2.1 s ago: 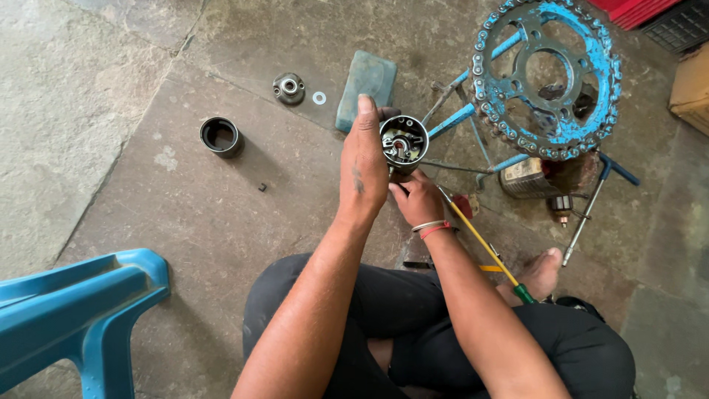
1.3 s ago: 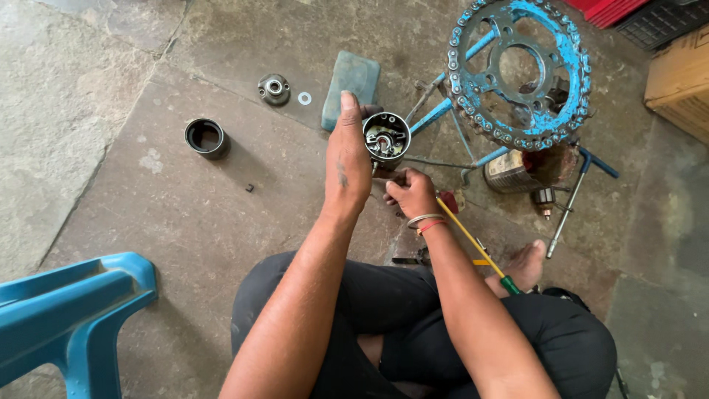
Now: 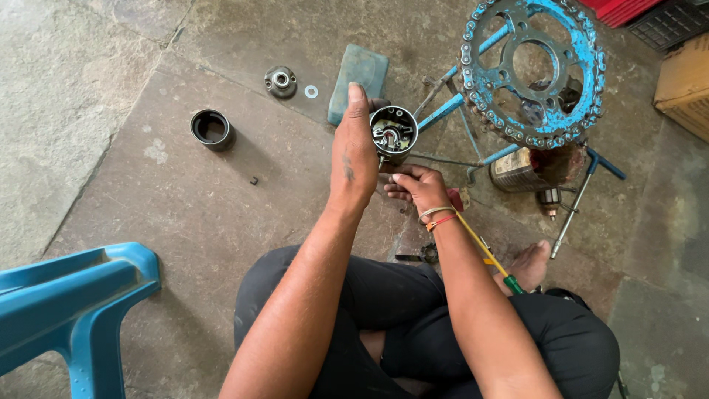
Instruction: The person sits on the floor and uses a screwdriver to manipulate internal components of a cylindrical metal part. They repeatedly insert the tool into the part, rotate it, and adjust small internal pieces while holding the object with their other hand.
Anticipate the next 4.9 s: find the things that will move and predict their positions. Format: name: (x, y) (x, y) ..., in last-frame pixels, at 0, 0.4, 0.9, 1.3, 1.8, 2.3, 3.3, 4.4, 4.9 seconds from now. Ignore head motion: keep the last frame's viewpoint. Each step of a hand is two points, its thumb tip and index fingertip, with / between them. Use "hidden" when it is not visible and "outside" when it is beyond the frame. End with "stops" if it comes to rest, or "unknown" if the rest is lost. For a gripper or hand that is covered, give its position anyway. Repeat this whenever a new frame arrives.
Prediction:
cylindrical metal motor end housing: (392, 132) (394, 132) (393, 132) (393, 131) (395, 132) (395, 134) (410, 150) (462, 214) (469, 217)
tiny metal screw: hidden hidden hidden hidden hidden hidden hidden (516, 200) (496, 210)
left hand: (349, 92)/(388, 108) (349, 92)/(389, 107) (349, 91)/(386, 107) (349, 92)/(385, 107) (352, 92)/(387, 108) (351, 92)/(389, 109) (363, 102)/(409, 109) (460, 213)/(474, 194) (468, 191)/(472, 192)
right hand: (398, 177)/(392, 172) (394, 179)/(388, 172) (391, 183)/(385, 174) (385, 191)/(384, 184) (380, 192)/(382, 181) (378, 194)/(380, 183) (423, 215)/(421, 209) (522, 204)/(521, 193) (507, 218)/(503, 206)

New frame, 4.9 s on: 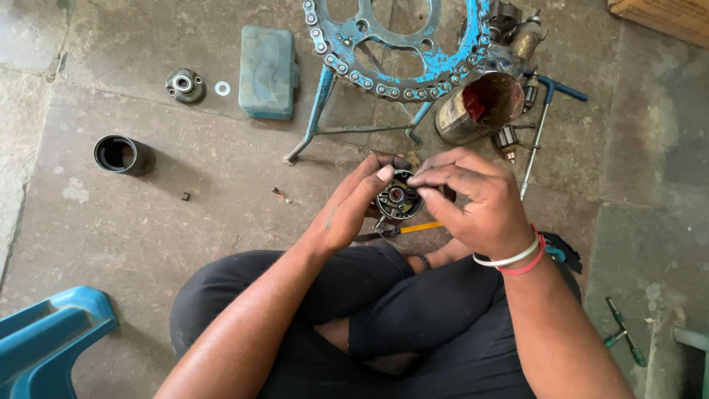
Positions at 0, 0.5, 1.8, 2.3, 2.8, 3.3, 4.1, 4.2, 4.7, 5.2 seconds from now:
left hand: (383, 170)/(401, 166) (385, 170)/(403, 165) (415, 229)/(411, 162) (416, 229)/(403, 168) (416, 221)/(397, 165) (416, 219)/(393, 164) (420, 228)/(395, 177) stops
right hand: (426, 191)/(417, 180) (414, 204)/(412, 190) (431, 198)/(443, 189) (410, 209)/(413, 202) (404, 212)/(412, 204) (402, 212)/(404, 200) (408, 217)/(407, 206) (408, 217)/(406, 207) (409, 216)/(406, 205) (407, 216)/(415, 211)

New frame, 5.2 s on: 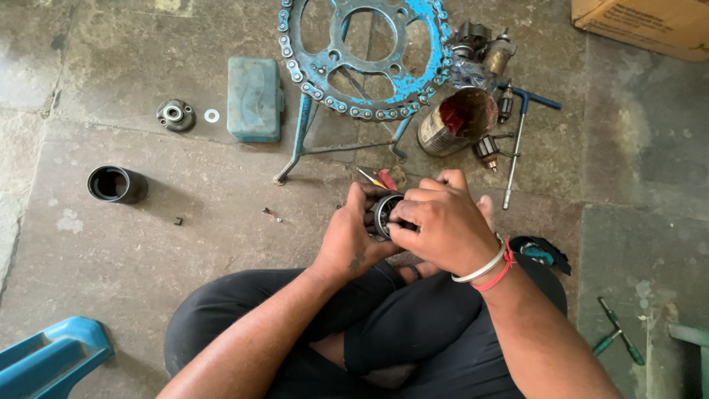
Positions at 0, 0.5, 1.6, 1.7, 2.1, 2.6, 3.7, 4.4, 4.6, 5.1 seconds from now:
cylindrical metal motor end housing: (387, 216) (385, 215) (338, 175) (341, 176) (351, 183) (362, 194) (371, 200) (372, 215) stops
long yellow screwdriver with green handle: hidden hidden (519, 228) (519, 254) (547, 338) (483, 344) (539, 234) (534, 201) (520, 173) (523, 204)
left hand: (408, 242)/(380, 193) (409, 243)/(380, 192) (370, 191)/(335, 149) (374, 190)/(335, 149) (382, 205)/(352, 162) (392, 212)/(359, 171) (386, 222)/(365, 177) (390, 237)/(363, 192) stops
right hand: (392, 229)/(400, 223) (393, 228)/(394, 221) (518, 238)/(502, 215) (535, 275)/(517, 238) (561, 385)/(532, 322) (476, 344)/(473, 312) (467, 246)/(464, 210) (439, 205)/(452, 182) (447, 207)/(436, 181) (429, 208)/(436, 192)

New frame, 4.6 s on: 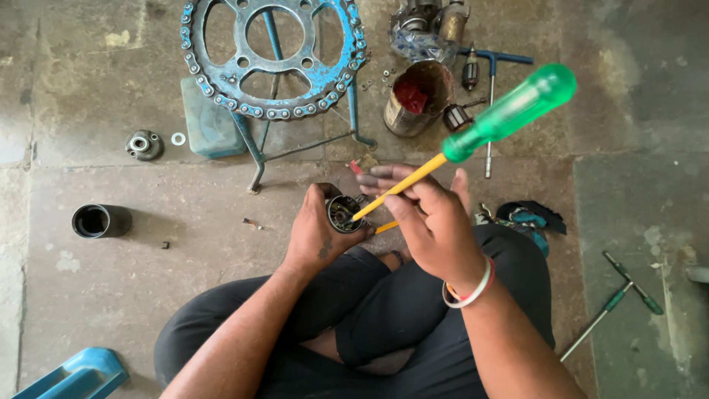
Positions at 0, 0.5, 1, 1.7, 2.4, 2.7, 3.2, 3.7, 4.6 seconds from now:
cylindrical metal motor end housing: (346, 214) (347, 213) (345, 210) (334, 202) (339, 208) (327, 200) (320, 182) (320, 178) (299, 189)
long yellow screwdriver with green handle: (454, 151) (476, 179) (471, 193) (470, 280) (465, 284) (459, 282) (506, 266) (481, 271) (444, 300)
left hand: (369, 233)/(331, 193) (371, 232)/(334, 195) (363, 227)/(341, 190) (343, 221)/(334, 180) (344, 224)/(332, 186) (344, 218)/(315, 181) (312, 186)/(322, 170) (301, 175)/(318, 160) (338, 202)/(294, 159)
right hand: (387, 198)/(376, 173) (384, 198)/(390, 181) (505, 232)/(527, 136) (531, 344)/(507, 299) (502, 328)/(491, 286) (497, 320)/(484, 284) (568, 340)/(559, 301) (542, 338)/(525, 304) (499, 358)/(493, 323)

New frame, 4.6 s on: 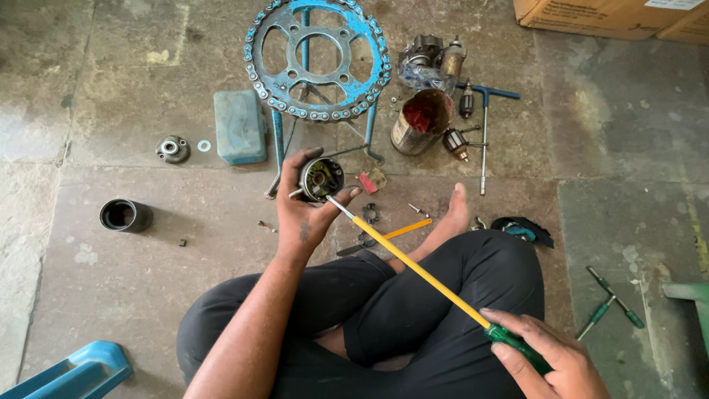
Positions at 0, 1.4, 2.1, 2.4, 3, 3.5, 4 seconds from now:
cylindrical metal motor end housing: (321, 180) (348, 192) stops
long yellow screwdriver with green handle: (445, 290) (472, 281) (480, 266) (490, 265) (496, 257) (509, 244) (503, 242)
left hand: (356, 193)/(318, 153) (369, 205)/(353, 161) (372, 209)/(355, 158) (375, 204)/(354, 160) (364, 209)/(357, 164) stops
right hand: (497, 341)/(490, 311) (519, 314)/(534, 306) (532, 318)/(562, 291) (540, 308)/(565, 294) (559, 281)/(569, 274) (574, 272)/(580, 261) (561, 291)/(582, 262)

